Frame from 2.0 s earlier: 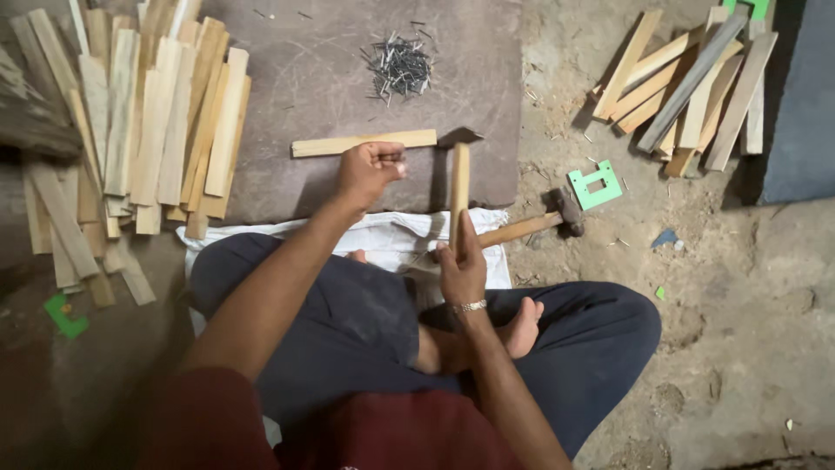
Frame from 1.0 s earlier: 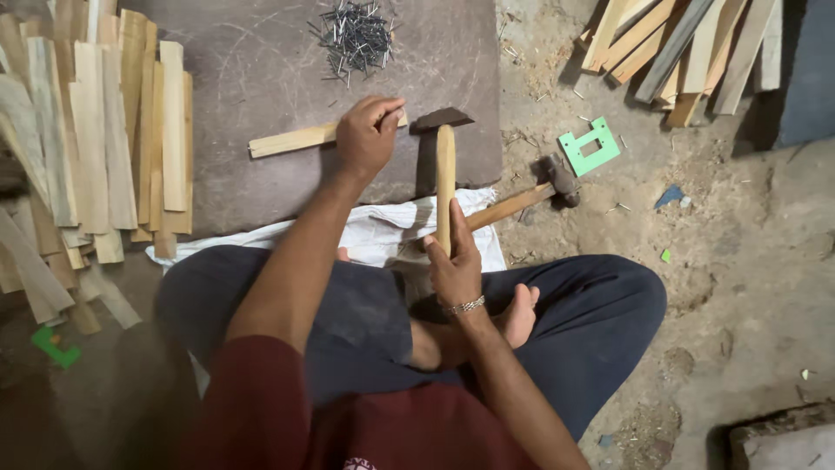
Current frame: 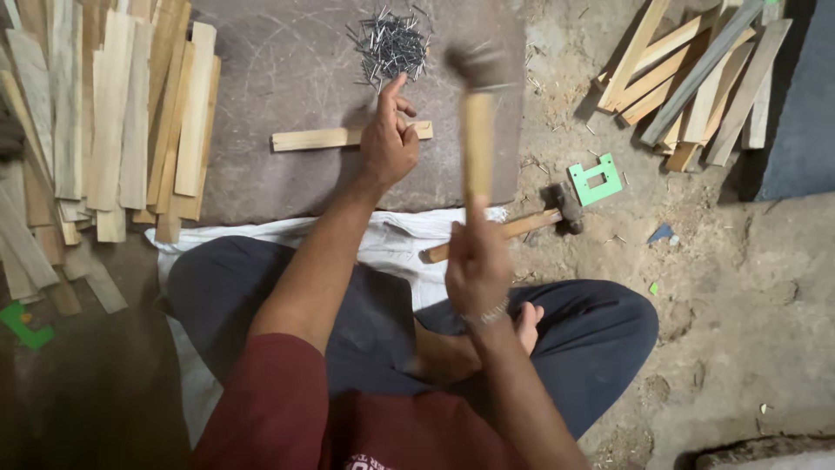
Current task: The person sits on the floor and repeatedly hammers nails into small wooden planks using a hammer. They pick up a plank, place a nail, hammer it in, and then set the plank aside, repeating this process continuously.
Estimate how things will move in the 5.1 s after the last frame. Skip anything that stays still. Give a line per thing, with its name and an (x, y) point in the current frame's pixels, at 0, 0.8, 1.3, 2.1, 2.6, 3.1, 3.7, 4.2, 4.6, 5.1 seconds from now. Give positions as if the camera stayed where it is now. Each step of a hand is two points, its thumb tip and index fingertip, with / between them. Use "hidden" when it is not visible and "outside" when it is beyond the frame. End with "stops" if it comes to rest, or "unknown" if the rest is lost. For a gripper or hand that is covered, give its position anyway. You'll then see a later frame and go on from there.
hammer with light wooden handle: (478, 163) (474, 221) (465, 243) (470, 220) (471, 219) (511, 217) (490, 223) (487, 228) (482, 220) (481, 217)
pale wooden plank: (352, 136) (378, 119) (626, 60) (686, 63) stops
light tan wooden plank: hidden hidden hidden (108, 99) (326, 71) (386, 134) (367, 139) stops
left hand: (408, 126)/(400, 73) (383, 134)/(379, 114) (623, 96)/(626, 57) (136, 81)/(101, 77) (308, 81)/(315, 82) (407, 141)/(398, 103) (413, 73)/(408, 73) (418, 61)/(408, 56) (365, 123)/(353, 129) (406, 160)/(412, 142)
right hand: (456, 232)/(478, 197) (457, 259)/(483, 227) (450, 255)/(450, 257) (449, 260)/(476, 227) (454, 255)/(479, 222) (482, 251)/(511, 228) (466, 257)/(495, 232) (469, 255)/(497, 231) (455, 255)/(491, 221) (464, 265)/(492, 226)

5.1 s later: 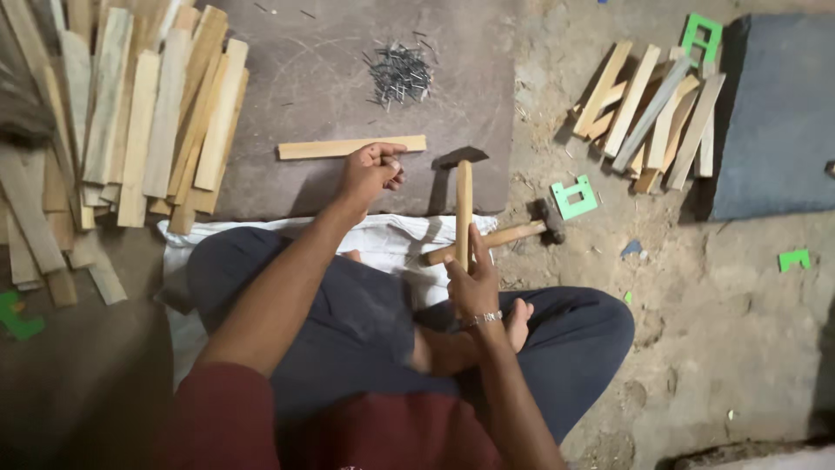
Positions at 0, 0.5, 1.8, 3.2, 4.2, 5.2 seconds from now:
hammer with light wooden handle: (463, 219) (463, 221) (459, 173) (468, 227) (462, 247) (452, 204)
light tan wooden plank: (352, 148) (346, 147) (349, 155) (357, 162) (367, 160) (367, 160)
small dark nail: (395, 164) (413, 132) (418, 147) hidden hidden hidden
left hand: (397, 168)/(403, 154) (410, 133)/(411, 128) (415, 149)/(404, 107) (327, 143)/(301, 126) (424, 103)/(422, 99) (381, 156)/(373, 147)
right hand: (448, 262)/(472, 228) (448, 260)/(472, 228) (452, 230)/(467, 190) (448, 258)/(477, 229) (443, 278)/(473, 252) (436, 242)/(462, 208)

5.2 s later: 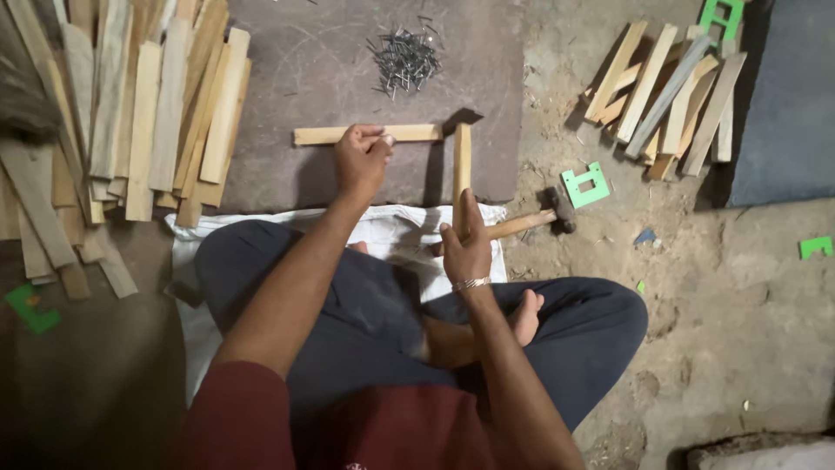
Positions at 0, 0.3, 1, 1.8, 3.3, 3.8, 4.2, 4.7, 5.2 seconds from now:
hammer with light wooden handle: (462, 187) (471, 202) (475, 206) (484, 156) (435, 237) (459, 210) (462, 206) (460, 199) (470, 215)
light tan wooden plank: (368, 134) (363, 125) (369, 126) (359, 133) (568, 79) (626, 91) stops
greyish beige wooden plank: hidden hidden hidden hidden hidden hidden (124, 93) (376, 97) (381, 126)
small dark nail: (388, 140) (427, 115) (435, 120) (428, 131) hidden hidden hidden hidden hidden
left hand: (389, 137)/(381, 127) (422, 118)/(421, 112) (430, 120)/(435, 112) (423, 133)/(415, 89) (558, 112)/(548, 68) (186, 83)/(141, 60) (177, 82)/(162, 70) (357, 110)/(357, 100) (403, 95)/(399, 71)
right hand: (445, 226)/(472, 191) (453, 240)/(481, 209) (454, 250)/(482, 218) (470, 220)/(493, 184) (421, 253)/(430, 245) (441, 239)/(466, 213) (442, 237)/(465, 212) (442, 233)/(466, 207) (464, 248)/(455, 239)

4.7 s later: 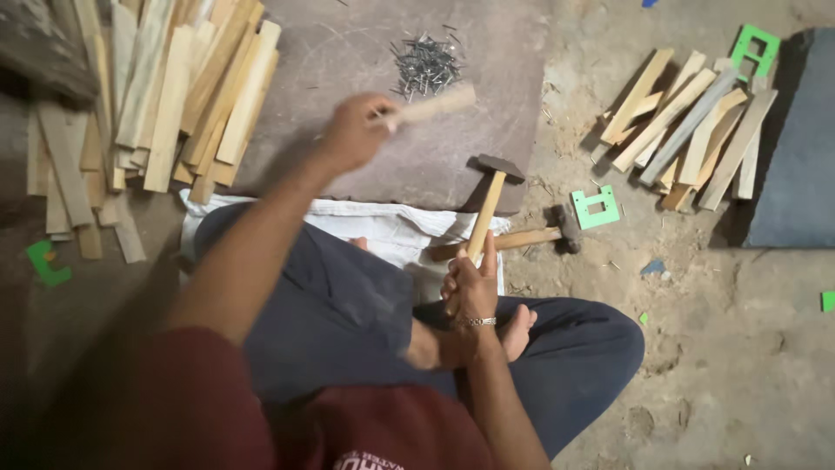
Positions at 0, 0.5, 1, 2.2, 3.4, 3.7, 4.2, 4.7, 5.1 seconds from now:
hammer with light wooden handle: (481, 225) (490, 241) (471, 250) (474, 227) (476, 231) (477, 231) (480, 226) (479, 179) (521, 174)
greyish beige wooden plank: (411, 114) (412, 142) (412, 142) (412, 142) (403, 150) (396, 144) (390, 139) (372, 146) (379, 146)
small dark nail: hidden hidden hidden (410, 186) (427, 149) (444, 138) (445, 138) (439, 151) (445, 151)
left hand: (388, 127)/(389, 116) (435, 116)/(434, 92) (427, 103)/(422, 100) (406, 187)/(410, 174) (424, 152)/(421, 146) (442, 139)/(442, 131) (442, 141)/(445, 134) (440, 151)/(431, 113) (436, 154)/(428, 108)
right hand: (460, 257)/(487, 233) (481, 274)/(473, 265) (446, 282)/(476, 260) (450, 264)/(483, 234) (454, 265)/(482, 237) (455, 267)/(483, 238) (457, 265)/(487, 237) (464, 240)/(483, 203) (486, 236)/(514, 204)

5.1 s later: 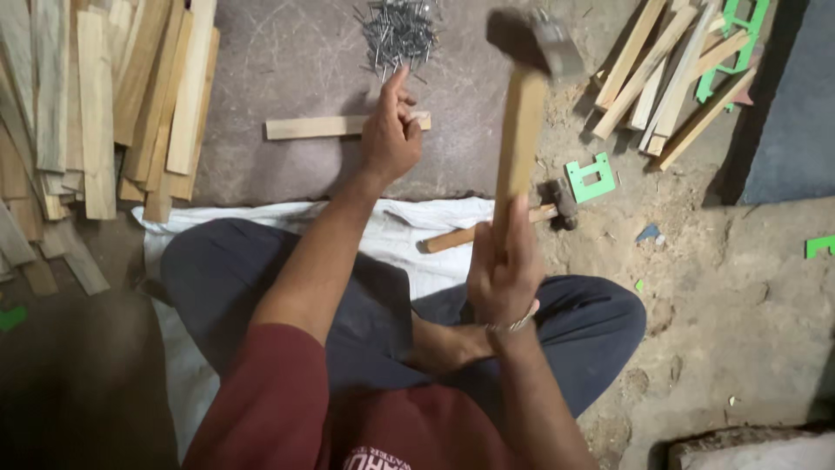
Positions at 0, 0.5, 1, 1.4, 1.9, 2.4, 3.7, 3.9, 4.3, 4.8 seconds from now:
hammer with light wooden handle: (517, 157) (469, 183) (467, 192) (477, 192) (476, 195) (472, 189) (463, 190) (466, 192) (469, 188) (468, 179)
greyish beige wooden plank: (348, 125) (347, 102) (429, 57) (349, 109) (368, 119) (358, 111) (358, 111) (349, 116) stops
small dark nail: hidden hidden hidden hidden hidden hidden (397, 112) (421, 110) (429, 105) (425, 114)
left hand: (413, 123)/(401, 71) (417, 106)/(418, 68) (451, 85)/(445, 50) (321, 85)/(281, 73) (403, 140)/(400, 114) (407, 48)/(388, 25) (397, 116)/(396, 111) (419, 110)/(422, 103) (424, 110)/(434, 98) (424, 117)/(430, 93)
right hand: (480, 227)/(511, 194) (447, 241)/(473, 206) (446, 226)/(474, 197) (452, 224)/(485, 196) (450, 227)/(481, 201) (449, 223)/(481, 199) (440, 233)/(472, 199) (442, 234)/(475, 200) (443, 230)/(476, 197) (448, 230)/(478, 193)

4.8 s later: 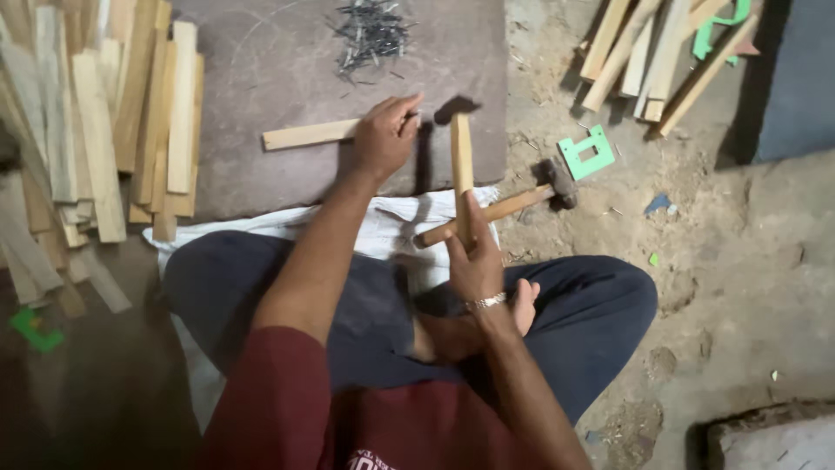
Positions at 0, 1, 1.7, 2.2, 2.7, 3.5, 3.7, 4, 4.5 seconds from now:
hammer with light wooden handle: (463, 176) (449, 175) (460, 208) (450, 202) (448, 208) (446, 202) (459, 204) (458, 204) (459, 196)
greyish beige wooden plank: (341, 131) (341, 133) (407, 75) (494, 51) (593, 24) stops
cream wooden plank: (181, 107) (181, 107) (181, 107) (181, 107) (156, 107) (283, 83) (332, 124) (325, 124) (330, 117)
left hand: (413, 118)/(416, 93) (396, 121)/(384, 72) (420, 88)/(411, 77) (471, 121)/(461, 89) (192, 140)/(149, 114) (269, 125)/(269, 116) (311, 133)/(315, 120) (326, 117)/(322, 105) (341, 45)/(345, 44)
right hand: (450, 230)/(475, 190) (445, 235)/(455, 189) (438, 241)/(468, 208) (430, 244)/(452, 224) (430, 247)/(459, 210) (428, 242)/(457, 206) (435, 237)/(468, 204) stops

